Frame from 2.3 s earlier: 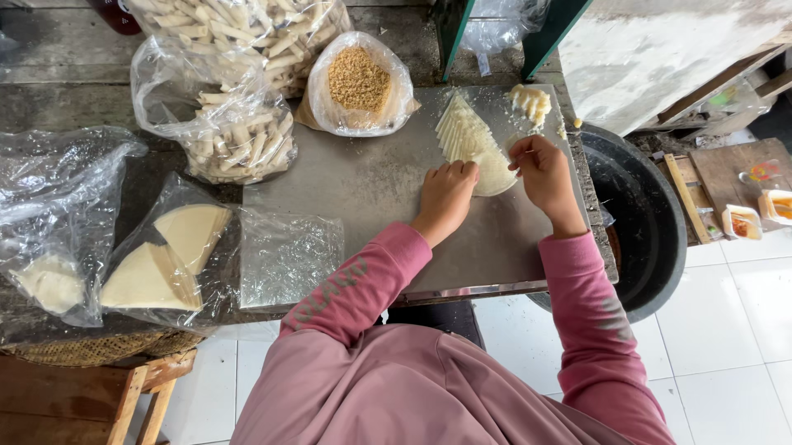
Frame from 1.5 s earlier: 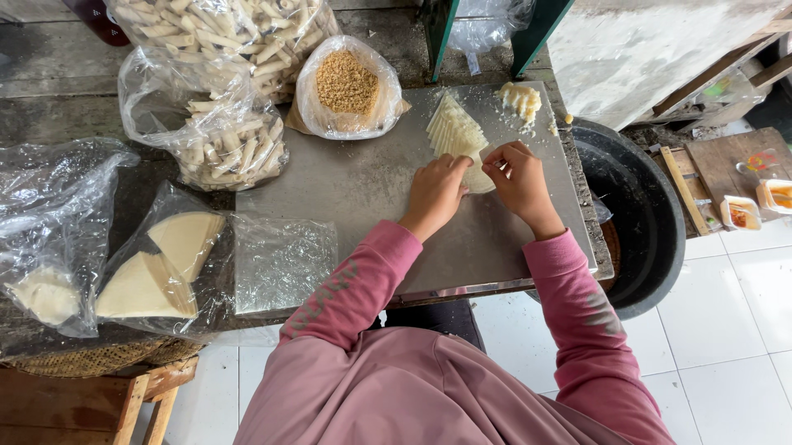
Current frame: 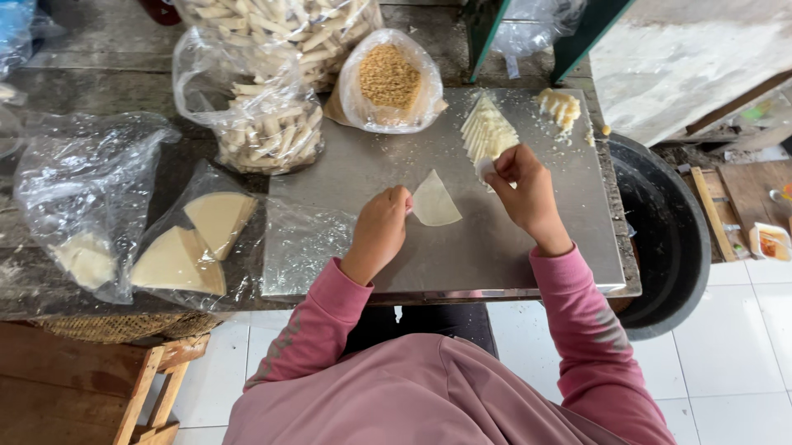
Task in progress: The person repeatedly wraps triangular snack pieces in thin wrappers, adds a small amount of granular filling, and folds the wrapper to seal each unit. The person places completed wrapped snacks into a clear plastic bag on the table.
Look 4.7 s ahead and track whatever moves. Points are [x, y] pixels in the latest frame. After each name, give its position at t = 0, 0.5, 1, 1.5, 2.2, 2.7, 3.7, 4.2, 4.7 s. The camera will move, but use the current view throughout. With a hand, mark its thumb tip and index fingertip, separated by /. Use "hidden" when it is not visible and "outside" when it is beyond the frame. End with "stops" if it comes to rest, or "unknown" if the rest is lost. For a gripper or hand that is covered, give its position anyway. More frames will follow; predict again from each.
small white plastic scoop: [485, 169] [406, 74] [390, 83] [422, 109] hidden hidden [393, 104] stops
left hand: [405, 208]/[405, 204] [407, 204]/[399, 193] [409, 207]/[400, 192] [409, 209]/[402, 193] [410, 210]/[403, 194] [412, 205]/[407, 194] [430, 211]/[426, 194] [424, 223]/[424, 211] [425, 193]/[418, 193]
right hand: [488, 174]/[501, 168] [412, 63]/[414, 50] [393, 76]/[398, 71] [429, 110]/[431, 103] [435, 202]/[433, 195] [461, 148]/[463, 149] [458, 208]/[463, 206] [441, 220]/[431, 207] [433, 201]/[434, 197]

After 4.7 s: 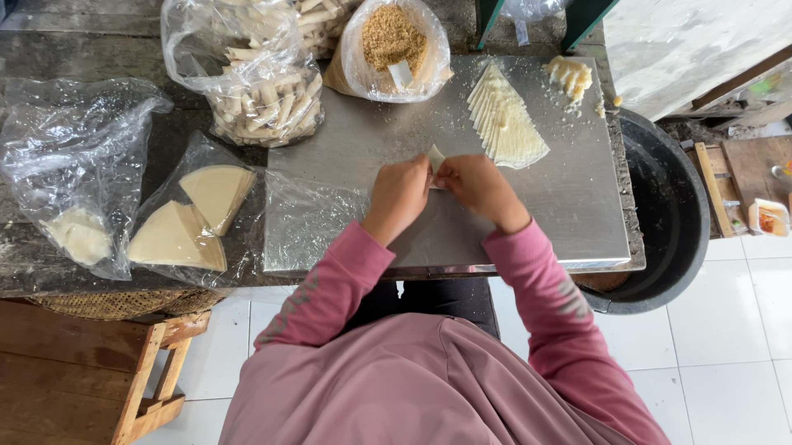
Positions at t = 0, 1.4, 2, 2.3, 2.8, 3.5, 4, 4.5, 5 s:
triangular pastry wrapper: [436, 171] [439, 174] [435, 173] [437, 177] [433, 152] [428, 123] hidden hidden hidden
left hand: [431, 173]/[425, 172] [435, 179]/[431, 179] [432, 171]/[427, 170] [431, 175]/[432, 171] [424, 148]/[416, 138] [428, 125]/[416, 124] [283, 73]/[261, 61] [207, 30]/[135, 18] outside
right hand: [440, 181]/[441, 177] [447, 185]/[450, 177] [446, 176]/[447, 169] [447, 171]/[447, 167] [437, 147]/[449, 135] [495, 130]/[499, 127] [531, 142]/[534, 143] [365, 103]/[370, 100] outside

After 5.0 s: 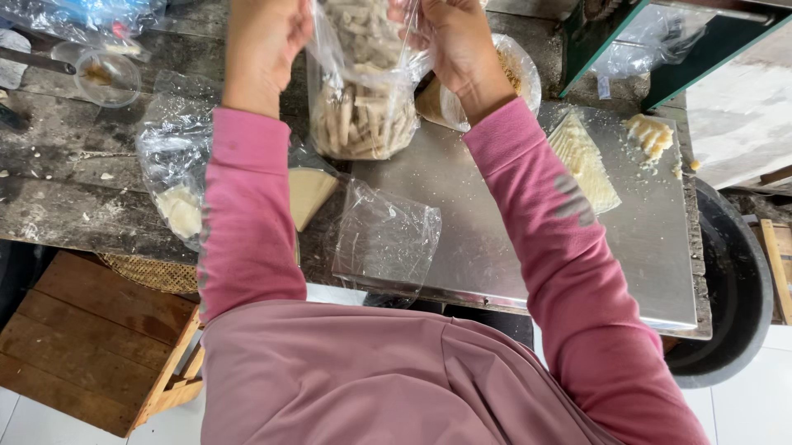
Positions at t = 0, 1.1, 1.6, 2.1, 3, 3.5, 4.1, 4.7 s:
left hand: outside [284, 37]/[292, 65] [297, 61]/[304, 64] [270, 10]/[268, 12] [333, 87]/[340, 32] [500, 174]/[508, 149] [580, 192]/[582, 188] [556, 176]/[554, 176]
right hand: [421, 6]/[418, 9] [420, 28]/[408, 15] [418, 47]/[408, 52] outside/[427, 4] [395, 102]/[358, 41] [584, 162]/[578, 135] [600, 195]/[600, 191] [608, 126]/[605, 124]

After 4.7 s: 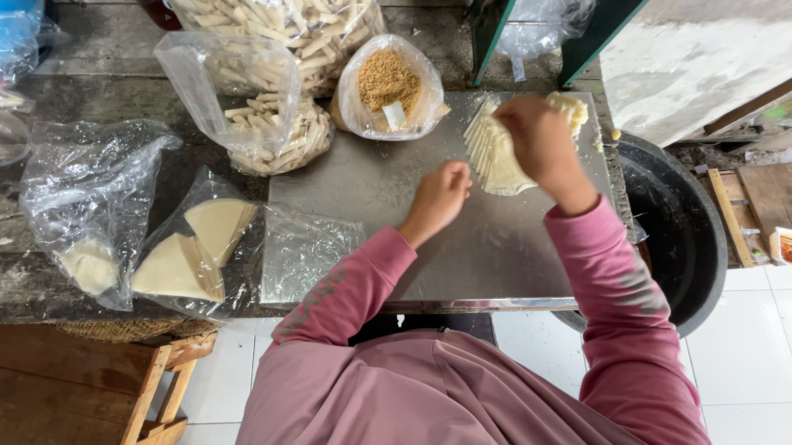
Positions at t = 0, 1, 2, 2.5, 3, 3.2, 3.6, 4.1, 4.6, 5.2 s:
triangular pastry wrapper: [505, 172] [441, 174] [441, 176] [438, 175] [440, 176] [442, 177] [441, 177] [443, 174] [444, 175] [435, 168]
small white plastic scoop: [395, 115] [415, 60] [430, 86] [440, 168] [415, 133] [406, 120] [379, 81] [373, 78] stops
left hand: [470, 172]/[472, 172] [425, 178]/[422, 176] [420, 179]/[418, 177] [421, 179]/[418, 175] [422, 178]/[420, 176] [423, 178]/[421, 176] [421, 177]/[425, 172] [431, 183]/[428, 176] stops
right hand: [500, 118]/[497, 116] [418, 46]/[414, 36] [431, 77]/[434, 73] [442, 165]/[443, 160] [459, 181]/[450, 173] [468, 174]/[460, 166] [409, 63]/[407, 57] [468, 192]/[474, 182] [467, 186]/[473, 184] [444, 193]/[438, 182]

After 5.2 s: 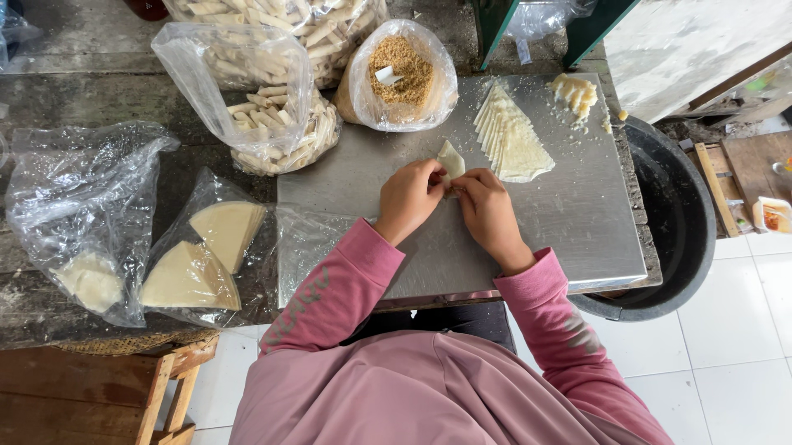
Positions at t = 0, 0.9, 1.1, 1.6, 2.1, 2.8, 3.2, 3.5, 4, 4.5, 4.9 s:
left hand: [444, 186]/[442, 176] [449, 194]/[444, 187] [446, 204]/[443, 194] [443, 187]/[442, 184] [446, 173]/[441, 175] [447, 178]/[443, 177] [454, 175]/[440, 173] [452, 182]/[444, 178] [450, 173]/[442, 171] [446, 171]/[440, 173] [448, 178]/[442, 173]
right hand: [460, 192]/[455, 181] [455, 201]/[454, 185] [458, 196]/[455, 184] [456, 200]/[454, 183] [457, 172]/[454, 170] [457, 189]/[463, 178] [454, 177]/[465, 171] [458, 188]/[463, 175] [455, 173]/[460, 165] stops

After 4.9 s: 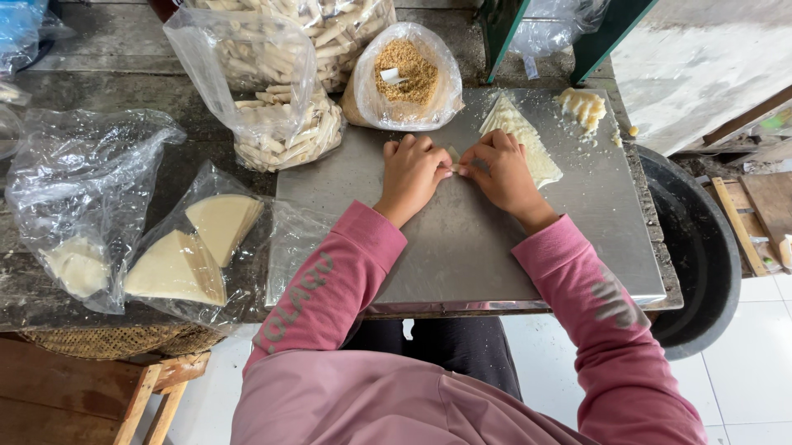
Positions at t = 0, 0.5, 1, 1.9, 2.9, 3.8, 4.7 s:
triangular pastry wrapper: [454, 163] [446, 156] [449, 148] [449, 141] [423, 140] [430, 139] [428, 137]
left hand: [451, 171]/[446, 165] [440, 152]/[435, 148] [437, 152]/[438, 145] [441, 146]/[435, 143] [416, 140]/[408, 142] [421, 138]/[414, 142] [427, 136]/[418, 145]
right hand: [463, 168]/[465, 162] [454, 154]/[462, 141] [453, 126]/[461, 124] [453, 154]/[453, 135] [468, 155]/[444, 158] [458, 144]/[450, 126] [446, 148]/[440, 137]

